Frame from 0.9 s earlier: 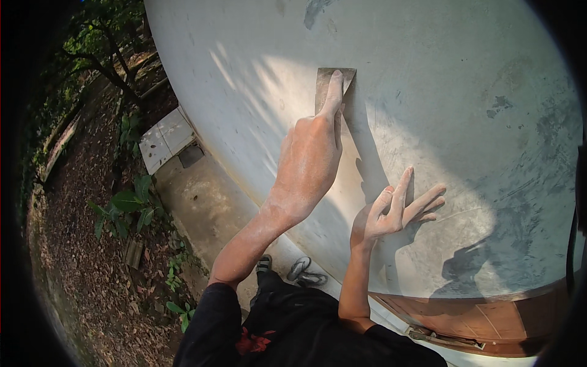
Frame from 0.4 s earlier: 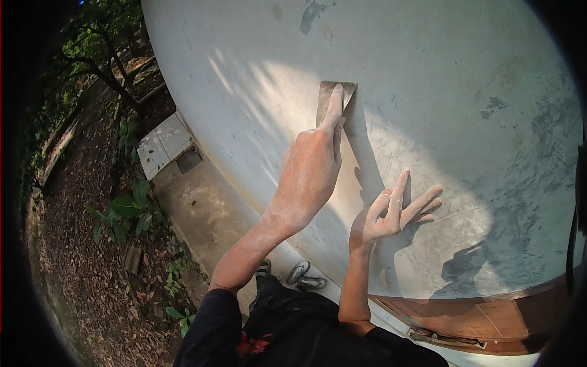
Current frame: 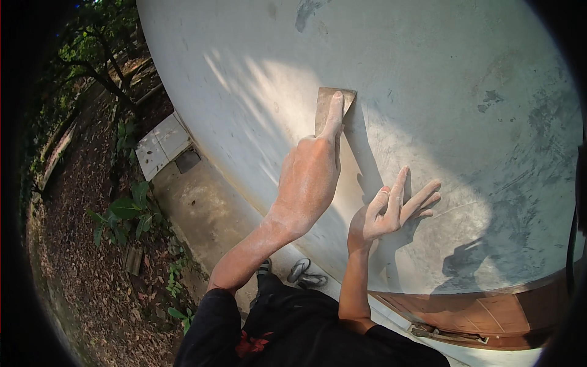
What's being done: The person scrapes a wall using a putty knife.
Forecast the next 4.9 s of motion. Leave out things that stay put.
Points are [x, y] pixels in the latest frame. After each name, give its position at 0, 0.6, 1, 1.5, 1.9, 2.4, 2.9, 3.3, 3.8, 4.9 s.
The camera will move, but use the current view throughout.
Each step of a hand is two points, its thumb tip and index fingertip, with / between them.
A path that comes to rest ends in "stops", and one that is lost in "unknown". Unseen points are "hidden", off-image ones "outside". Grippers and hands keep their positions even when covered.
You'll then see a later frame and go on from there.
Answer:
metal putty knife: [332, 108] [328, 115] [328, 96] [332, 98] [335, 115] [334, 101] [328, 95] [333, 113] [339, 114] [336, 100]
left hand: [328, 135]/[326, 92] [333, 136]/[331, 105] [329, 128]/[324, 85] [335, 133]/[328, 90] [334, 137]/[330, 93] [332, 131]/[330, 90] [329, 124]/[326, 86] [334, 128]/[330, 98] [335, 138]/[337, 95] [332, 132]/[330, 87]
right hand: [387, 192]/[401, 167] [384, 193]/[400, 169] [387, 194]/[401, 170] [387, 196]/[399, 172] [388, 195]/[401, 171] [388, 198]/[402, 171] [388, 197]/[403, 172] [387, 199]/[401, 174] [376, 181]/[408, 163] [376, 184]/[408, 163]

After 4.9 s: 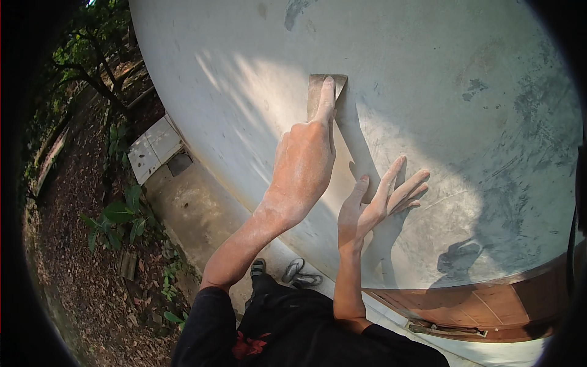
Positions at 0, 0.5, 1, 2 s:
metal putty knife: [324, 95] [327, 93] [321, 84] [327, 103]

